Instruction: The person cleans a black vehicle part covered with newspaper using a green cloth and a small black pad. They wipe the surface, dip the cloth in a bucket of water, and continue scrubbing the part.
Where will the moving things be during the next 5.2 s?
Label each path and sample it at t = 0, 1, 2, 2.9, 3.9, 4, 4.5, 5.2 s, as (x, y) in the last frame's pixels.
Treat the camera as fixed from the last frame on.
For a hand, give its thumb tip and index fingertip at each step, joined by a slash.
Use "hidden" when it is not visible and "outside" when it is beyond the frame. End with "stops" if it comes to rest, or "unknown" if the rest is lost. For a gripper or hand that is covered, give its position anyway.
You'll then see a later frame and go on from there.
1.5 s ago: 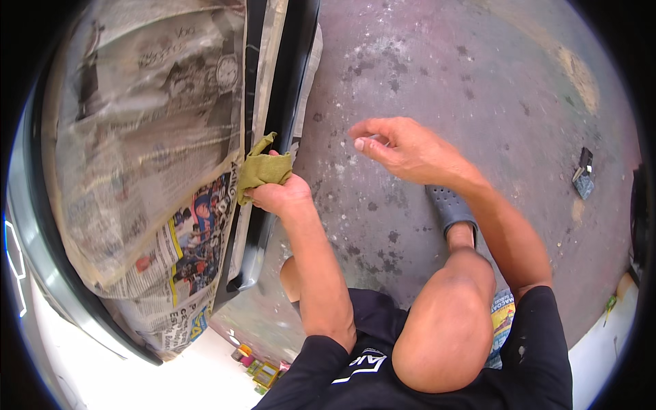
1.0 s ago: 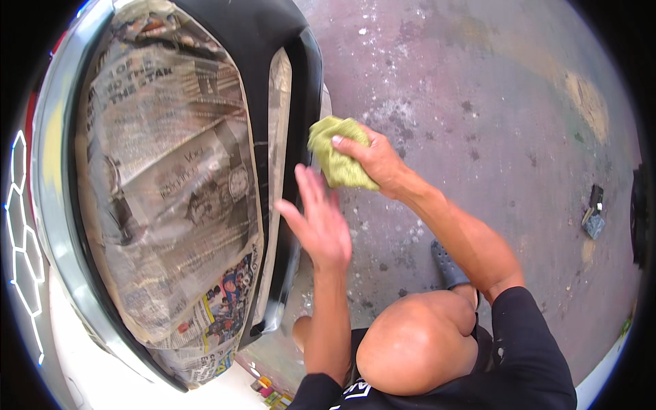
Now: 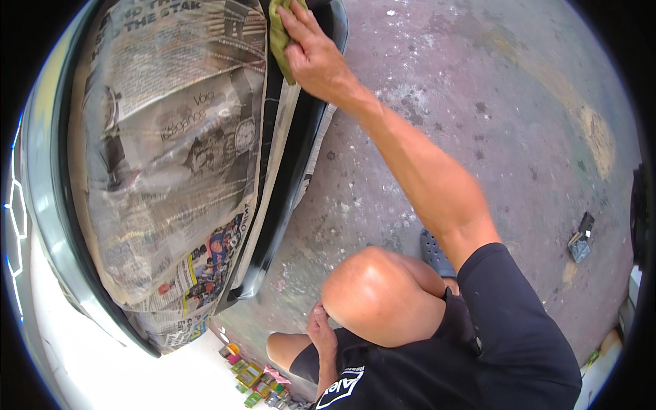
green cloth: (281, 37) (269, 191) (311, 209) (279, 120) outside outside outside (355, 39)
left hand: (317, 309)/(326, 302) (303, 332)/(311, 319) (278, 210)/(302, 183) (324, 271)/(330, 259) (345, 292)/(344, 287) (345, 293)/(344, 287) (358, 280)/(357, 275) (354, 275)/(353, 267)
right hand: (283, 41)/(282, 6) (278, 194)/(272, 162) (336, 174)/(331, 152) (287, 114)/(294, 99) (277, 9)/outside (274, 3)/outside outside (328, 56)/(355, 31)

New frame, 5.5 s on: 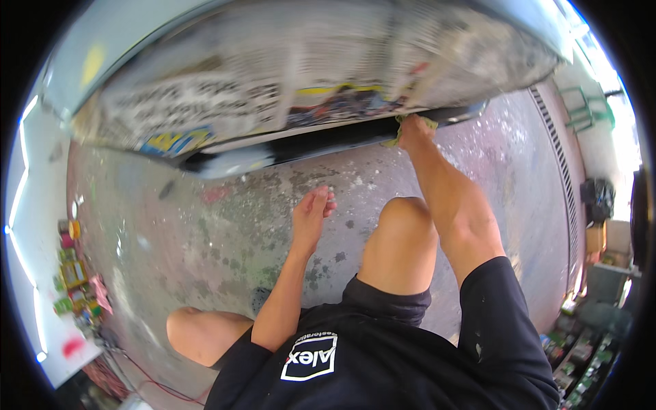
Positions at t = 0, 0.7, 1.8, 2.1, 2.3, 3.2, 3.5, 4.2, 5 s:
green cloth: (408, 128) (272, 156) (185, 171) (179, 170) (197, 155) (207, 161) (214, 164) (310, 157) (309, 143)
left hand: (322, 192)/(327, 190) (211, 215)/(221, 209) (173, 161)/(188, 158) (173, 153)/(183, 157) (186, 141)/(193, 149) (198, 170)/(200, 168) (204, 169)/(209, 167) (291, 153)/(299, 148) (314, 167)/(327, 150)
right hand: (418, 118)/(424, 133) (259, 143)/(281, 146) (290, 252)/(302, 251) (299, 253)/(312, 250) (307, 253)/(318, 252) (309, 262)/(322, 257) (310, 257)/(320, 254) (341, 200)/(342, 196) (336, 344)/(362, 306)

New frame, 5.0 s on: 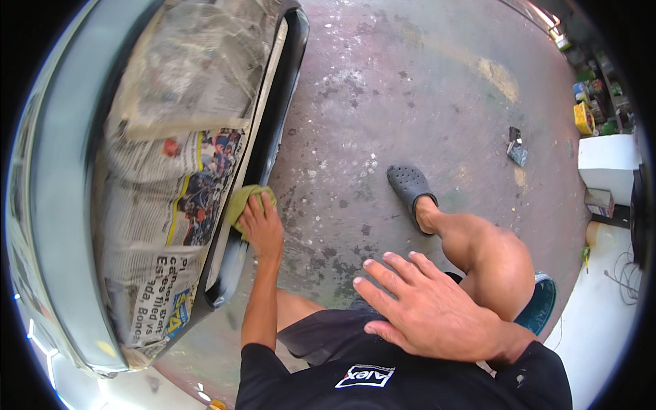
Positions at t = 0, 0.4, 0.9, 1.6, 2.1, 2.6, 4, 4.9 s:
green cloth: (249, 203) (271, 104) (291, 42) (288, 26) (416, 119) (529, 333) (512, 328) (516, 331)
left hand: (273, 209)/(262, 192) (296, 111)/(287, 91) (314, 45)/(303, 31) (306, 36)/(305, 27) (400, 86)/(412, 101) (530, 329)/(534, 317) (521, 337)/(524, 322) (535, 328)/(535, 327)
right hand: (371, 328)/(361, 284) (394, 272)/(388, 228) (410, 123)/(408, 106) (383, 111)/(382, 110) (473, 144)/(472, 157) (525, 334)/(521, 335) (512, 319)/(502, 309) (523, 328)/(512, 317)

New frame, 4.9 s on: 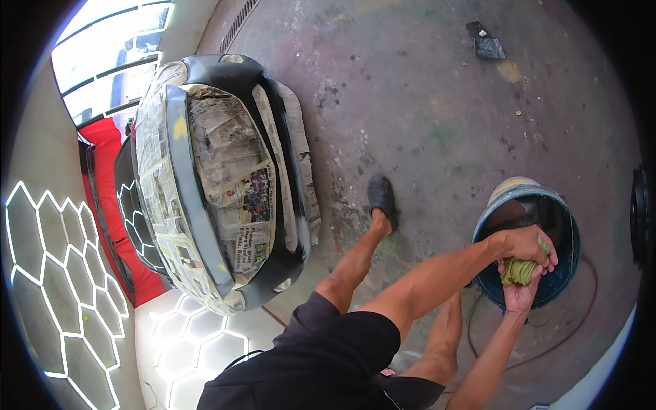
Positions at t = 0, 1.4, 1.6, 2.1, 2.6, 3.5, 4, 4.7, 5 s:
green cloth: (521, 268) hidden (507, 266) (499, 282) (480, 216) outside outside outside outside
blue plastic bucket: (526, 244) (526, 244) (526, 244) (526, 244) (532, 234) outside outside outside outside
left hand: (544, 265)/(551, 265) (531, 241)/(519, 248) (531, 240)/(523, 246) (520, 239)/(512, 252) (497, 155)/(494, 179) outside outside outside outside
right hand: (538, 265)/(527, 247) (482, 254)/(495, 255) (492, 257)/(511, 256) (535, 296)/(532, 298) (541, 266)/(531, 270) outside outside outside outside

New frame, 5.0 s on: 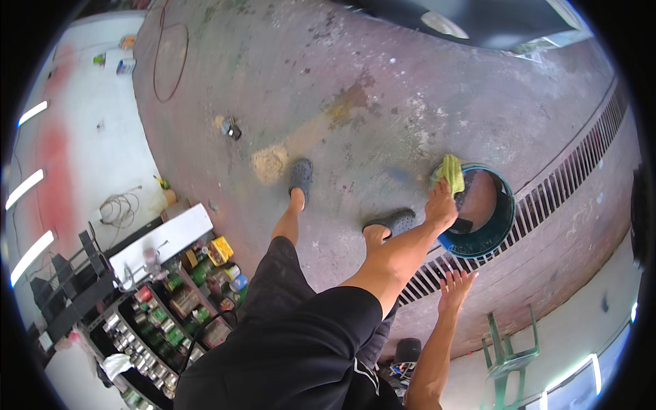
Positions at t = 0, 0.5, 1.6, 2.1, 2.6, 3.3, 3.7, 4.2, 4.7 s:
gray sandpaper sheet: (227, 125) (227, 125) (237, 122) (229, 118) (219, 178) (440, 350) (470, 310) (479, 221) (515, 224)
left hand: (455, 205)/(443, 180) (320, 175)/(317, 172) (227, 176)/(228, 176) (224, 169)/(226, 166) (213, 185)/(223, 179) (456, 299)/(467, 276) (473, 214)/(475, 184) (464, 244)/(464, 227) (460, 227)/(455, 220)
right hand: (477, 276)/(464, 274) (414, 254)/(415, 256) (240, 120)/(239, 113) (228, 122)/(232, 120) (208, 179)/(214, 168) (454, 350)/(450, 344) (471, 306)/(467, 304) (479, 226)/(480, 221) (470, 209)/(469, 207)

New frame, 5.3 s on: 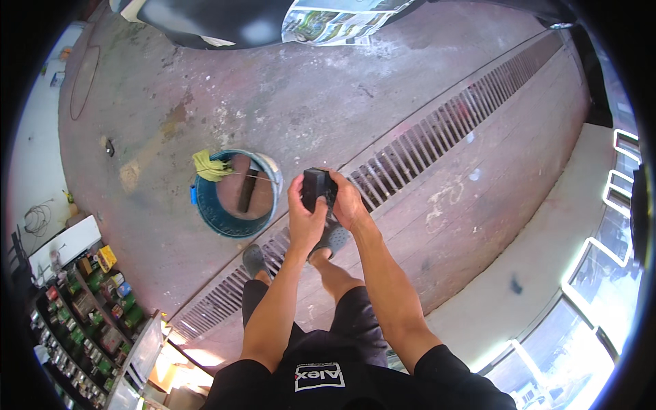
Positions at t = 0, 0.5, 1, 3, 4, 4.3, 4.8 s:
gray sandpaper sheet: (329, 191) (378, 147) (358, 94) hidden hidden hidden hidden
small black sanding block: (314, 189) (369, 146) (336, 102) (261, 42) (260, 46) (264, 38) (269, 23)
left hand: (320, 200)/(300, 175) (371, 154)/(364, 133) (345, 109)/(321, 98) (267, 27)/(254, 41) (261, 40)/(258, 48) (266, 30)/(262, 38) (273, 17)/(263, 30)
right hand: (332, 172)/(316, 171) (390, 133)/(374, 130) (353, 85)/(353, 83) (348, 75)/(333, 73) (339, 84)/(324, 85) (339, 85)/(325, 87) (346, 80)/(330, 81)

